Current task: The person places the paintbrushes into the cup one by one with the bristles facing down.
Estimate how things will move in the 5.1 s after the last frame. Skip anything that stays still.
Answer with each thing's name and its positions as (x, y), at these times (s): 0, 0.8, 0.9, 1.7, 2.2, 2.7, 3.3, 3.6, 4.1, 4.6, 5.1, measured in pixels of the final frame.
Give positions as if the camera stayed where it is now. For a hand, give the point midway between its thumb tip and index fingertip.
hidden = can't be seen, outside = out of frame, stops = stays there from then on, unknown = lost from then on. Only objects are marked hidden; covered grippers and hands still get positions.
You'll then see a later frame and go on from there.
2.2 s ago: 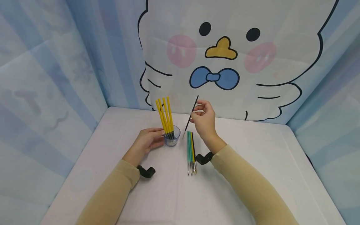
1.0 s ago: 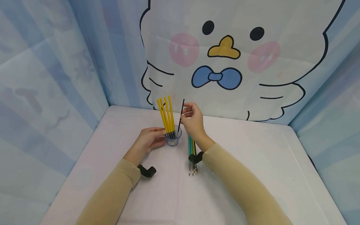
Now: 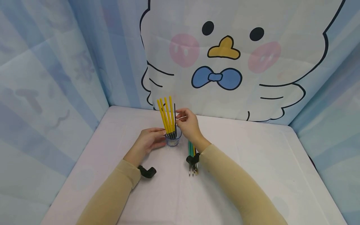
right hand: (178, 116) (184, 116) (185, 117) (199, 125) (202, 130) (200, 138) (197, 142) (197, 142) (199, 141) stops

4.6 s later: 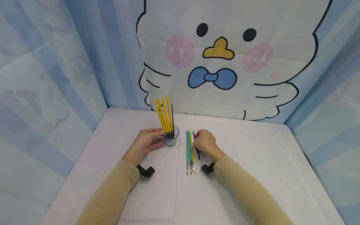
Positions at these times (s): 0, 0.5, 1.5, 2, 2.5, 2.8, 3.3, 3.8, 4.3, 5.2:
dark thin paintbrush: (198, 152) (199, 150) (197, 140) (194, 131) (191, 126) (189, 123) (187, 117) (185, 116) (180, 118) (176, 122)
right hand: (197, 140) (198, 139) (198, 128) (196, 122) (194, 117) (194, 114) (192, 109) (190, 108) (184, 110) (178, 114)

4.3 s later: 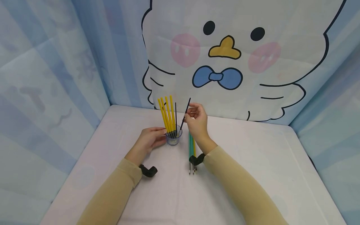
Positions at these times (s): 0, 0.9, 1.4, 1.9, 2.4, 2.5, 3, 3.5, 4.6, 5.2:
dark thin paintbrush: (184, 118) (180, 122) stops
right hand: (188, 110) (182, 114) (180, 115) (179, 115) (180, 116) (181, 116) (185, 117) (189, 120) (195, 126) (196, 132)

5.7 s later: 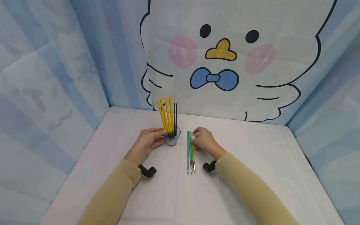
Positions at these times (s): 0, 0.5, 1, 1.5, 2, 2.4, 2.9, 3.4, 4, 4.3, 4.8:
yellow paintbrush: (193, 152) (193, 152) (194, 152) (195, 152) (196, 152) (197, 152) (196, 149) (196, 139) (196, 123) (195, 121) (194, 116)
right hand: (193, 138) (193, 139) (194, 140) (195, 139) (195, 139) (195, 139) (195, 136) (197, 127) (201, 112) (200, 110) (201, 106)

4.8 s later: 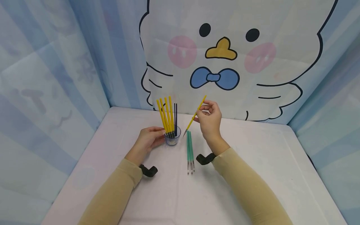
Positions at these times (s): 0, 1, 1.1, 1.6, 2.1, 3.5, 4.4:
yellow paintbrush: (195, 116) (184, 117) (183, 119) (180, 121) stops
right hand: (201, 106) (189, 107) (188, 108) (183, 112) (183, 114) (191, 130) (193, 139)

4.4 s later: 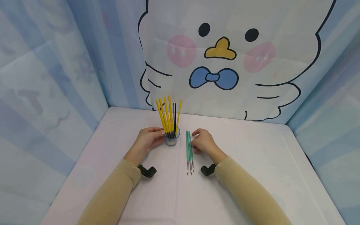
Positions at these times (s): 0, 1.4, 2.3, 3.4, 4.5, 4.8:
teal paintbrush: (192, 152) (196, 151) (198, 149) (194, 123) (182, 122) (180, 123)
right hand: (192, 139) (195, 139) (196, 135) (201, 112) (187, 112) (185, 114)

